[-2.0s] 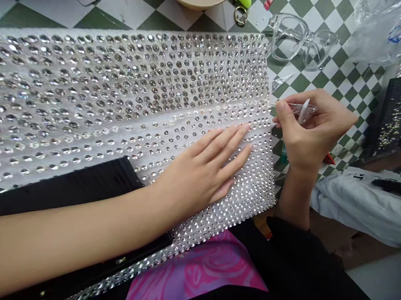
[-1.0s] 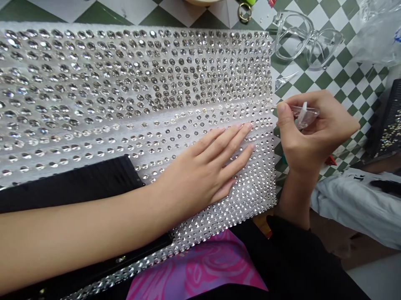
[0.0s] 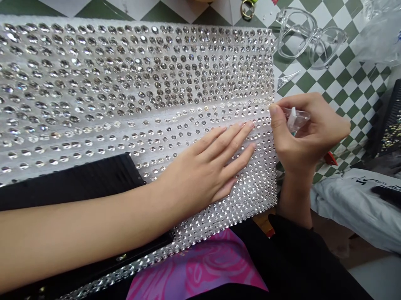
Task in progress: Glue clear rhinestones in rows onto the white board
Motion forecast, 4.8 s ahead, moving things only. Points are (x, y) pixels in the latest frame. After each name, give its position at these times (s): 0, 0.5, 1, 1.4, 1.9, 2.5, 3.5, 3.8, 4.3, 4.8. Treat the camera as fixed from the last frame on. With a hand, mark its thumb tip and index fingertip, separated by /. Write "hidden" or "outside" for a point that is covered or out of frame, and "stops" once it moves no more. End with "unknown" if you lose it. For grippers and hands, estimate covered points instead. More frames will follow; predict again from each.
small clear plastic glue cone: (293, 118) (290, 119) (287, 120) (325, 113) (309, 108) hidden hidden hidden hidden hidden
left hand: (234, 181)/(253, 145) (234, 182)/(253, 145) (234, 182)/(253, 145) (235, 179)/(253, 146) (255, 182)/(268, 156) unknown
right hand: (275, 109)/(273, 110) (271, 111)/(270, 108) (271, 114)/(269, 109) (302, 97)/(300, 99) (345, 100)/(299, 69) unknown

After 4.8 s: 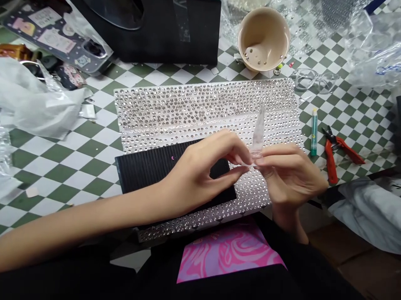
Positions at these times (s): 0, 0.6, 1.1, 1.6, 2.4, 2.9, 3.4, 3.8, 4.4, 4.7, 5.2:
small clear plastic glue cone: (257, 142) (251, 140) (247, 141) (245, 141) (251, 144) (240, 146) (248, 143) (250, 148) (249, 150) (302, 139) (311, 101)
left hand: (246, 169)/(252, 167) (245, 158)/(241, 152) (249, 162)/(243, 165) (253, 159)/(239, 164) (252, 172)/(239, 172) (253, 167)/(234, 155) (253, 163)/(248, 156) (256, 164)/(252, 162) (256, 163)/(249, 164) (243, 157)/(256, 167) (234, 165)/(247, 156)
right hand: (259, 162)/(258, 162) (246, 162)/(251, 151) (245, 163)/(253, 169) (247, 167)/(255, 162) (254, 164)/(267, 165) (247, 168)/(261, 164) (254, 167)/(256, 167) (252, 161)/(258, 157) (245, 162)/(246, 156) (299, 137)/(299, 138) (310, 104)/(313, 99)

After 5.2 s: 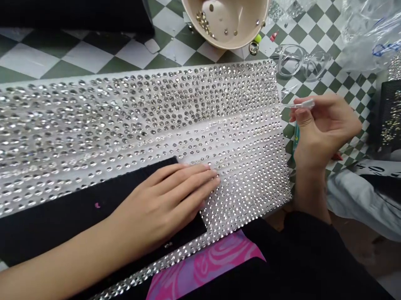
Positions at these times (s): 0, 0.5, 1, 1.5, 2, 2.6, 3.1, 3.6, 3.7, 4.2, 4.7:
small clear plastic glue cone: (300, 105) (282, 112) (282, 110) (281, 110) (277, 111) (283, 111) (272, 110) (278, 110) (280, 109) (267, 113) (262, 114)
right hand: (298, 108)/(302, 103) (281, 113)/(281, 107) (281, 111)/(281, 105) (279, 111)/(279, 104) (276, 110)/(274, 104) (282, 109)/(279, 106) (271, 109)/(264, 107) (279, 106)/(269, 105) (278, 103)/(264, 105) (268, 112)/(259, 115) (265, 103)/(254, 117)

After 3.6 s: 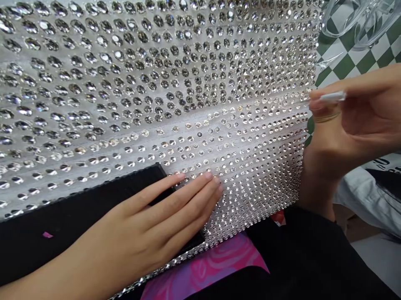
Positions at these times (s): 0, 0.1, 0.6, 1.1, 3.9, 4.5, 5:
small clear plastic glue cone: (325, 98) (332, 98) (300, 101) (296, 104) (264, 110) (254, 113) (301, 97)
right hand: (325, 92)/(313, 89) (330, 86)/(304, 89) (300, 99)/(288, 105) (306, 86)/(279, 107) (262, 96)/(253, 115) (245, 94)/(257, 116) (293, 93)/(293, 75)

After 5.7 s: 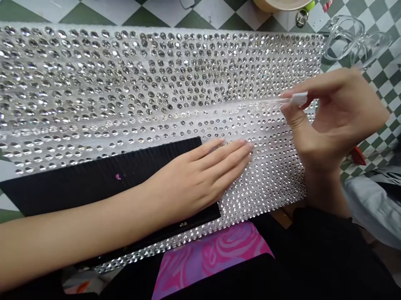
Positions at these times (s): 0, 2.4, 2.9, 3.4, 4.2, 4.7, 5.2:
small clear plastic glue cone: (292, 99) hidden hidden (283, 106) (280, 118) (278, 115) (269, 117)

